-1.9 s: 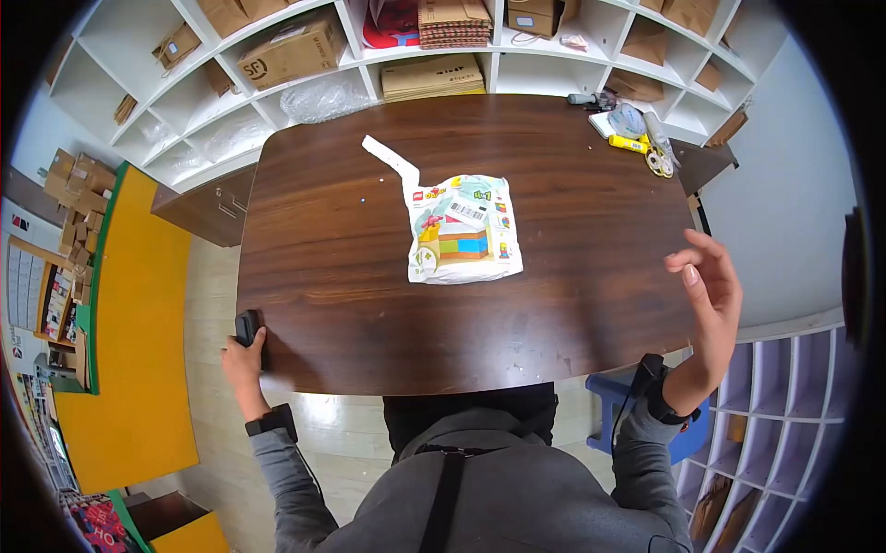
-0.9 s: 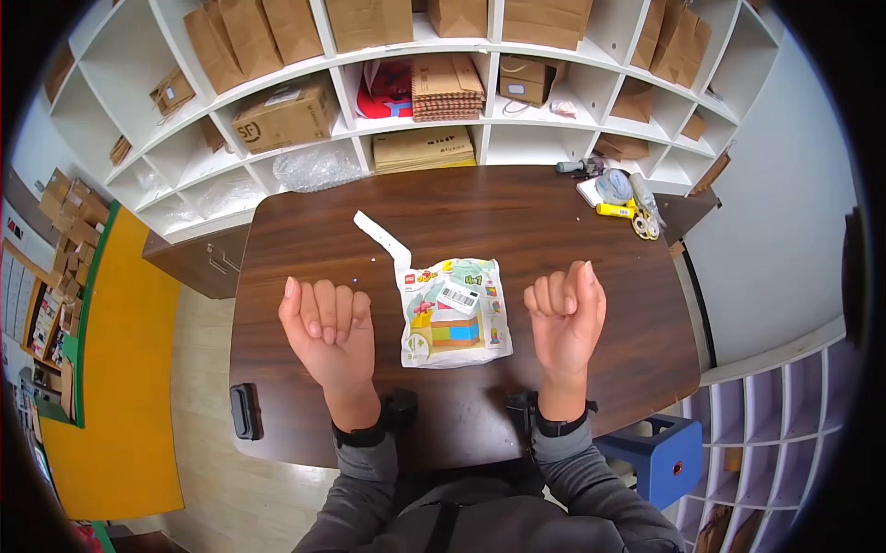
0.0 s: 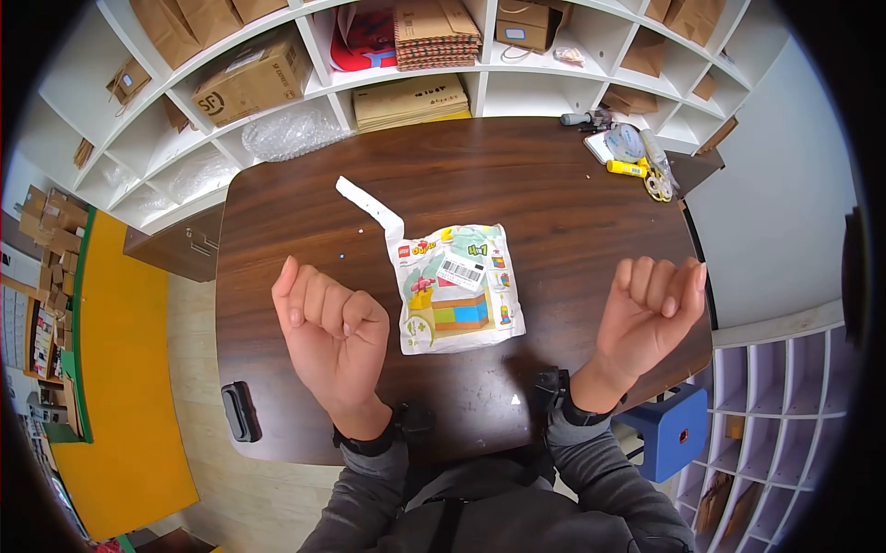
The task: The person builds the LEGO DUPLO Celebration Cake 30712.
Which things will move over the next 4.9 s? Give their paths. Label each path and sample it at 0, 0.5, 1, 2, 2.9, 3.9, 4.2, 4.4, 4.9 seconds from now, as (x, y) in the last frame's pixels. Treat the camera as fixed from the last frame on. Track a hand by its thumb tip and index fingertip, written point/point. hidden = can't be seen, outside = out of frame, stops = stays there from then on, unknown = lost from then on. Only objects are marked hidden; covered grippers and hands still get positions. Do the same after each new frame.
left hand: (287, 258)/(299, 315) (304, 259)/(309, 316) (320, 259)/(322, 310) (358, 246)/(351, 278) (272, 270)/(281, 298) (337, 251)/(336, 280) (354, 248)/(351, 271) (373, 245)/(368, 266) (363, 257)/(370, 284)

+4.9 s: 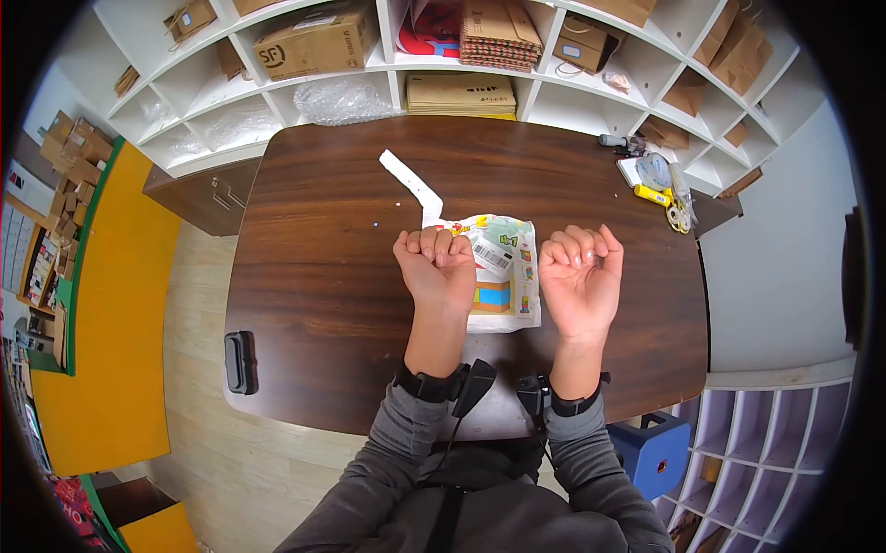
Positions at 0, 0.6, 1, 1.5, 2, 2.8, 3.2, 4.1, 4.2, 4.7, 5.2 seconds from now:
left hand: (407, 223)/(410, 249) (386, 229)/(382, 260) (347, 246)/(340, 280) (347, 255)/(364, 295) (360, 251)/(369, 294) (370, 234)/(373, 281) (370, 232)/(371, 286) (388, 255)/(392, 292) stops
right hand: (609, 223)/(606, 255) (649, 243)/(639, 272) (626, 250)/(619, 282) (631, 254)/(624, 284) (617, 254)/(611, 287) (595, 244)/(592, 279) (605, 236)/(599, 276) (581, 251)/(582, 279) stops

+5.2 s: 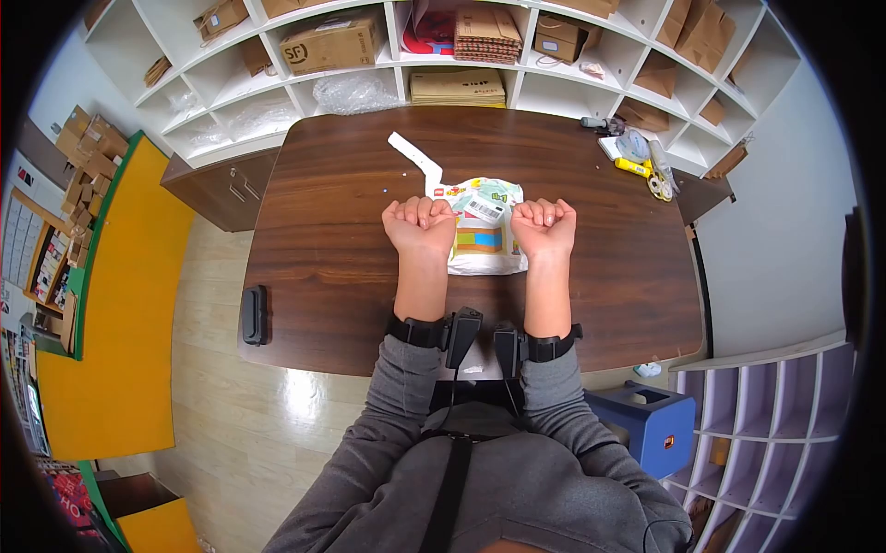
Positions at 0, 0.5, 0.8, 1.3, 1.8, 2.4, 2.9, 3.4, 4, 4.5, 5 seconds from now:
left hand: (397, 197)/(400, 220) (392, 199)/(392, 219) (402, 199)/(395, 216) (405, 198)/(404, 209) (415, 200)/(408, 211) stops

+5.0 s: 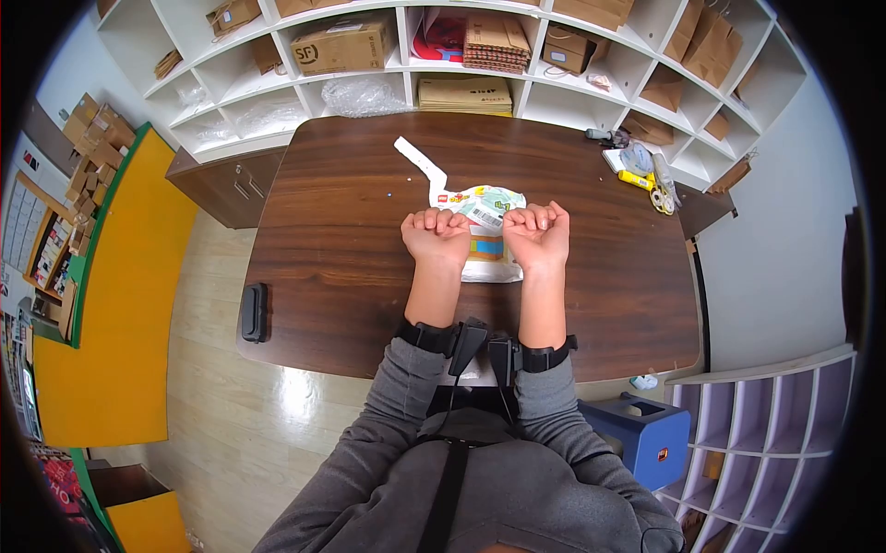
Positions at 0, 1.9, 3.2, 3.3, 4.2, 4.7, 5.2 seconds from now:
left hand: (422, 209)/(417, 225) (436, 209)/(433, 215) (466, 225)/(453, 214) (468, 234)/(456, 219) (440, 278)/(432, 256) (441, 267)/(434, 253) (439, 257)/(434, 253)

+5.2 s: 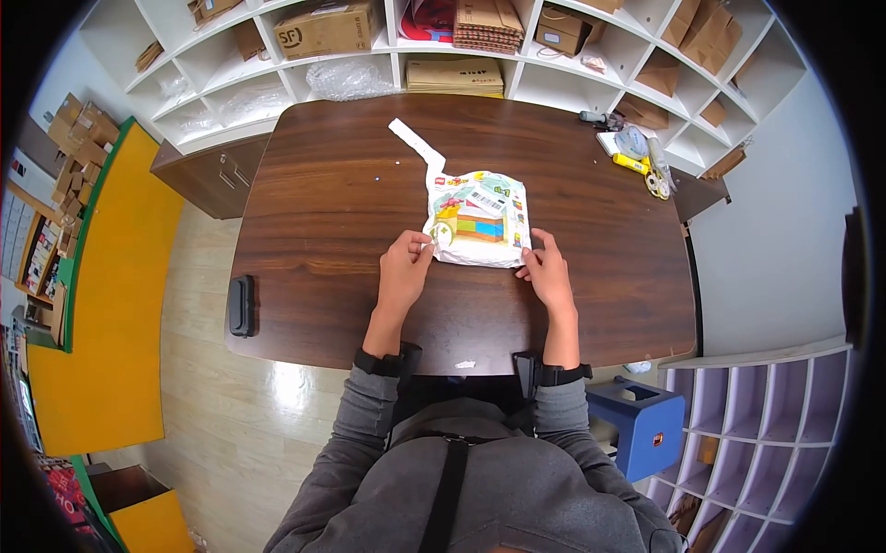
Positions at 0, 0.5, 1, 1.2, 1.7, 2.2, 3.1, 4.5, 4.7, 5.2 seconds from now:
white LEGO DUPLO bag: (479, 218) (475, 221) (474, 226) (474, 226) (474, 232) (479, 241) (484, 259) (615, 255) stops
left hand: (430, 243)/(425, 239) (425, 238)/(423, 235) (425, 234)/(422, 235) (422, 234)/(421, 234) (418, 230)/(417, 230) (415, 231)/(416, 227) (404, 268)/(400, 251) (428, 290)/(403, 248) (425, 318)/(388, 263) (416, 313)/(386, 265)
right hand: (525, 245)/(533, 230) (528, 242)/(527, 229) (530, 241)/(527, 231) (531, 242)/(526, 231) (536, 245)/(527, 233) (546, 244)/(535, 231) (579, 275)/(563, 251) (672, 292)/(681, 287) (663, 294)/(671, 289) (591, 273)/(595, 259)

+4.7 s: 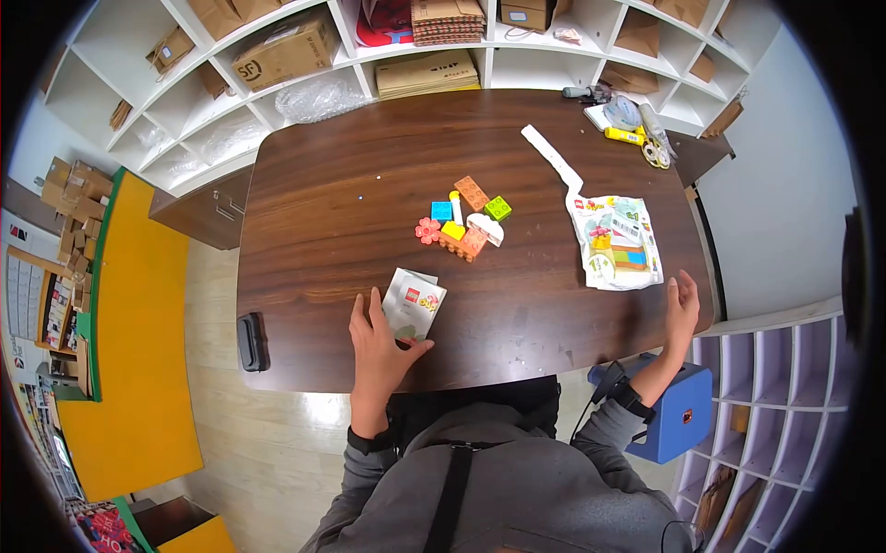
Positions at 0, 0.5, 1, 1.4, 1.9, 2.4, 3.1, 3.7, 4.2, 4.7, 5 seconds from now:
paper instruction leaflet: (413, 304) (412, 297) (435, 278) (481, 301) (486, 332) (483, 351) (480, 372) (480, 356) (434, 153) (438, 147) (435, 140)
left hand: (423, 336)/(377, 288) (414, 333)/(375, 290) (420, 312)/(380, 260) (459, 319)/(442, 274) (471, 335)/(466, 309) (458, 351)/(453, 323) (412, 365)/(411, 332) (420, 351)/(437, 332) (404, 146)/(405, 128) (404, 158)/(376, 143) (438, 180)/(432, 143)
right hand: (673, 276)/(682, 268) (590, 269)/(594, 252) (557, 283)/(553, 264) (491, 342)/(490, 293) (499, 364)/(487, 323) (522, 353)/(502, 326) (522, 360)/(508, 342) (531, 337)/(517, 314) (482, 138)/(473, 128) (491, 156)/(502, 139) (477, 186)/(476, 176)

